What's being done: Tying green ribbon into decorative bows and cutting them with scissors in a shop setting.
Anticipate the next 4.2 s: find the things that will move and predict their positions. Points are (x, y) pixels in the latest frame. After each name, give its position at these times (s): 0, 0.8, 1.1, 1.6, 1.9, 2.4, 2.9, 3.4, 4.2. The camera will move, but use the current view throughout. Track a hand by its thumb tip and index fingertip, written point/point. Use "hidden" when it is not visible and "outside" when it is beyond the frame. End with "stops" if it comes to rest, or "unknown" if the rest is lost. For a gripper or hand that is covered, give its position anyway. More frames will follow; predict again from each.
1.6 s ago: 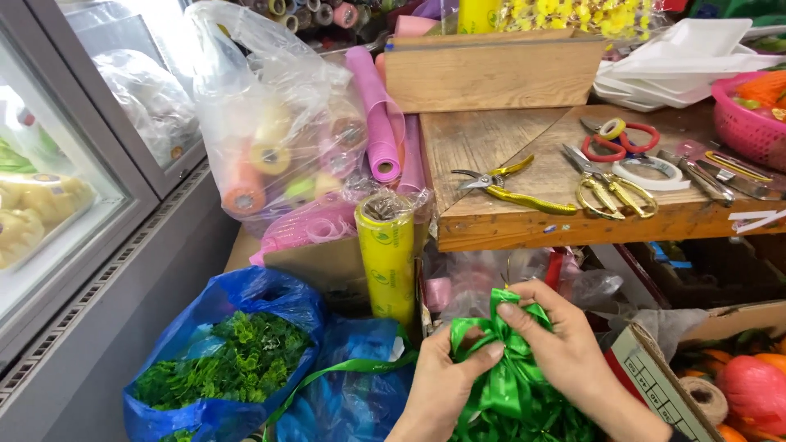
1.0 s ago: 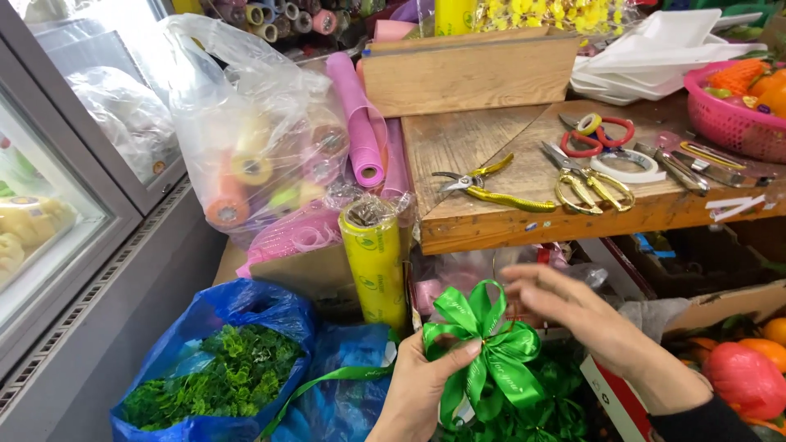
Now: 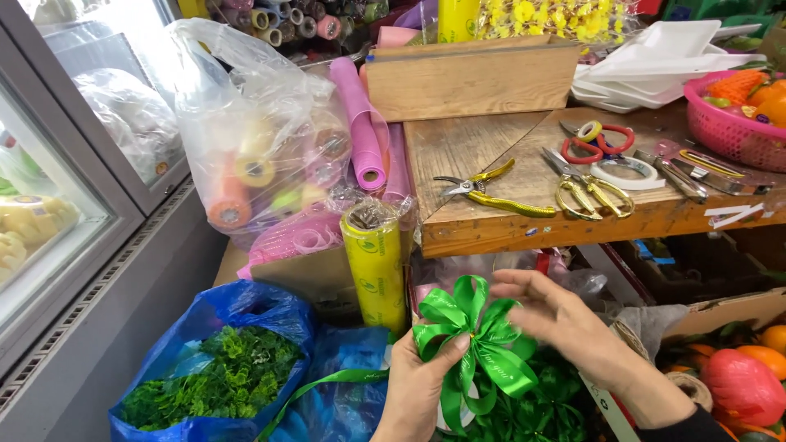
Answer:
full green ribbon bow: (475, 339) (535, 297) (543, 305) (532, 298) (476, 385) (418, 332) (358, 272) (405, 305) (390, 298)
gold-handled scissors: (583, 187) (583, 187) (583, 187) (583, 187) (583, 187) (575, 199) (522, 318) (488, 372) (487, 375)
left hand: (469, 335)/(465, 318) (491, 363)/(490, 348) (490, 358)/(512, 374) (505, 389)/(502, 383) (469, 359)/(471, 344) (431, 343)/(432, 307) (402, 321)/(371, 251) (421, 339)/(410, 273) (422, 336)/(409, 271)
right hand: (511, 307)/(492, 285) (554, 278)/(551, 265) (565, 281)/(560, 265) (547, 278)/(542, 268) (582, 217)/(588, 210) (582, 217)/(591, 211) (542, 365)/(516, 315) (496, 408)/(483, 357) (501, 399)/(487, 371)

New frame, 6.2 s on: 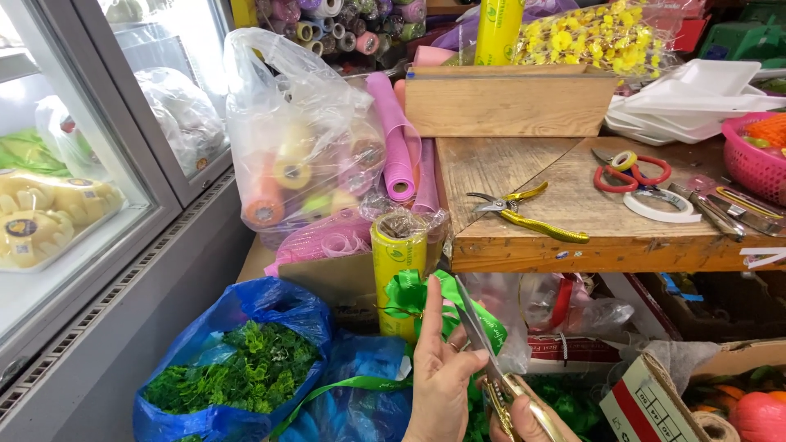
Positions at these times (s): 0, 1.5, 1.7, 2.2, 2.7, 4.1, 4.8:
full green ribbon bow: (430, 303) (399, 296) (417, 299) (479, 389) hidden hidden hidden
gold-handled scissors: hidden (525, 380) (549, 355) (530, 360) (614, 233) (618, 218) (618, 218)
green satin ribbon length: hidden hidden hidden (474, 330) (427, 334) hidden (520, 344)
white ribbon spool: (444, 405) (444, 405) (444, 405) (444, 405) (444, 405) (445, 404) (467, 418)
left hand: (481, 350)/(433, 278) (440, 324)/(399, 279) (444, 319)/(427, 284) (459, 323)/(450, 313) (413, 308)/(413, 308) outside (532, 386)/(539, 366)

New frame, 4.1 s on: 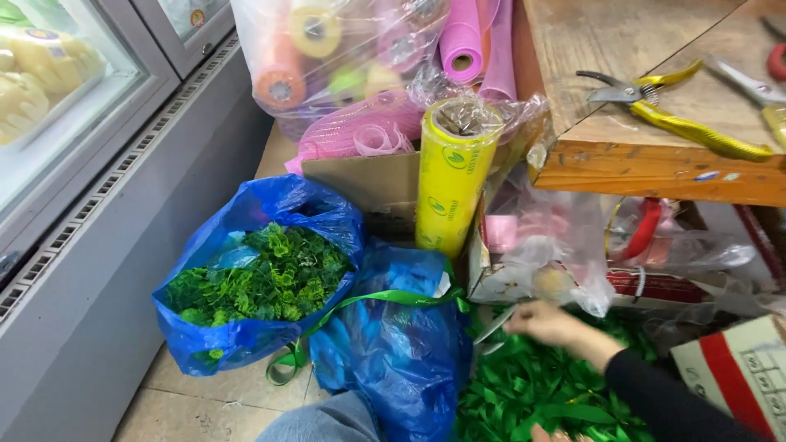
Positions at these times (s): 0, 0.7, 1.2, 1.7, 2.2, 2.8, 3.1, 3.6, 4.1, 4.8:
green satin ribbon length: hidden (701, 325) (649, 359) (623, 346) (652, 333) (618, 322) (631, 322) (557, 265) (553, 261) (608, 312)
white ribbon spool: (494, 330) (535, 365) (599, 419) stops
thin gold twist tie: hidden hidden hidden hidden hidden hidden hidden hidden (633, 110) (635, 323)
left hand: outside (738, 404)/(732, 364) (657, 366)/(648, 367) (647, 348)/(642, 345) (635, 342)/(624, 327) (615, 322)/(591, 327) (636, 342)/(627, 347) (569, 275)/(557, 280) (568, 270)/(560, 270) (621, 319)/(608, 317)
right hand: (503, 325)/(513, 333) (741, 334)/(710, 250) (655, 383)/(648, 305) (649, 322)/(630, 322) (687, 301)/(711, 346) (651, 316)/(646, 345) (637, 307)/(626, 313) (653, 170)/(646, 149) (629, 126)/(626, 134) (683, 338)/(661, 334)

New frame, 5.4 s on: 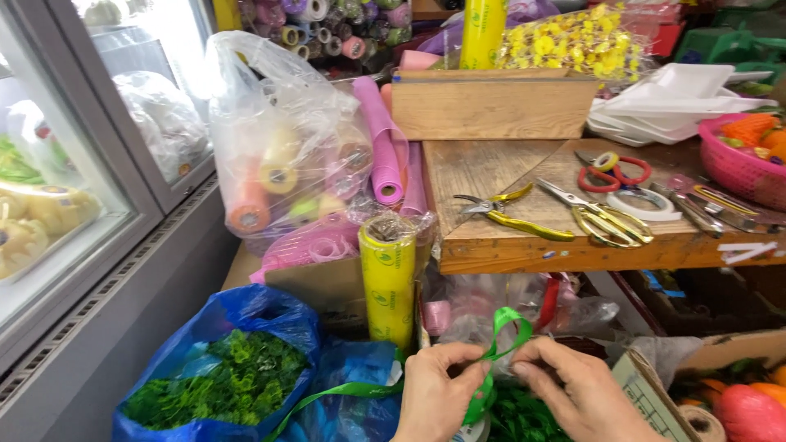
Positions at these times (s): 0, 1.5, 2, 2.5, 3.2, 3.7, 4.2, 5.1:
green satin ribbon length: (494, 356) (495, 357) (498, 357) (508, 356) (545, 335) (739, 294) (500, 415) (501, 375)
left hand: (488, 363)/(488, 356) (487, 358)/(491, 359) (492, 357)/(498, 355) (499, 361)/(486, 354) (525, 371)/(525, 378) unknown
right hand: (519, 366)/(513, 371) (531, 361)/(515, 361) (520, 364)/(511, 361) (510, 361)/(492, 351) (544, 335)/(538, 328) (741, 282)/(742, 278) (485, 417)/(472, 420) (509, 376)/(497, 367)

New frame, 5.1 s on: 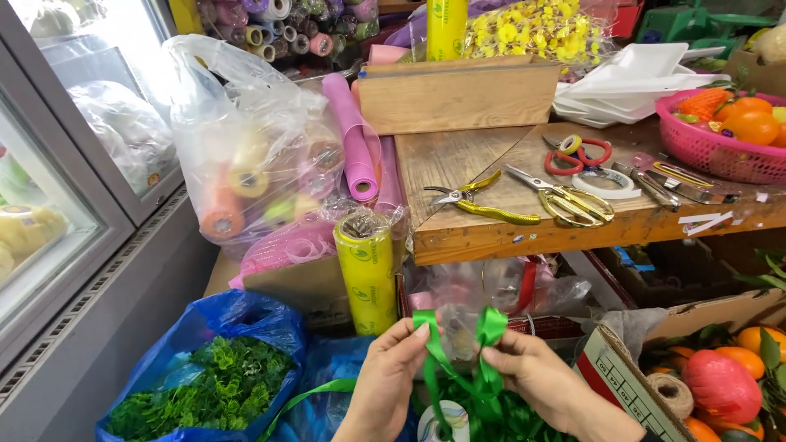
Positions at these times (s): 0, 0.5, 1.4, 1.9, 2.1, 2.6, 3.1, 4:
green satin ribbon length: (473, 356) (477, 355) (476, 355) (476, 354) (476, 355) (476, 356) (474, 351) (491, 353)
left hand: (431, 330)/(440, 327) (447, 346)/(439, 333) (458, 358)/(455, 329) (458, 357)/(454, 328) (459, 357)/(455, 329) (464, 359)/(459, 330) (457, 358)/(458, 331) (465, 377)/(474, 326)
right hand: (482, 356)/(470, 348) (486, 343)/(471, 336) (485, 340)/(471, 335) (485, 339)/(470, 334) (483, 341)/(471, 337) (482, 343)/(471, 340) (477, 350)/(464, 338) (482, 358)/(475, 350)

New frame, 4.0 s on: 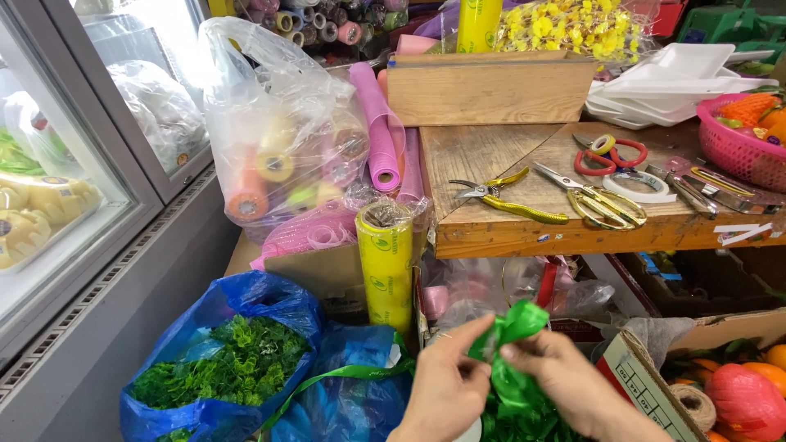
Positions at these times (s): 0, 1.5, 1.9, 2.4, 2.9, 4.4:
green satin ribbon length: (511, 349) (507, 341) (509, 338) (510, 342) (528, 341) (497, 412)
left hand: (483, 371)/(494, 321) (490, 365)/(491, 324) (491, 361)/(488, 319) (491, 369)/(495, 323) (500, 374)/(487, 313) (514, 378)/(523, 381)
right hand: (501, 353)/(494, 345) (511, 347)/(505, 334) (508, 341)/(500, 334) (500, 347)/(490, 337) (510, 332)/(506, 327) outside

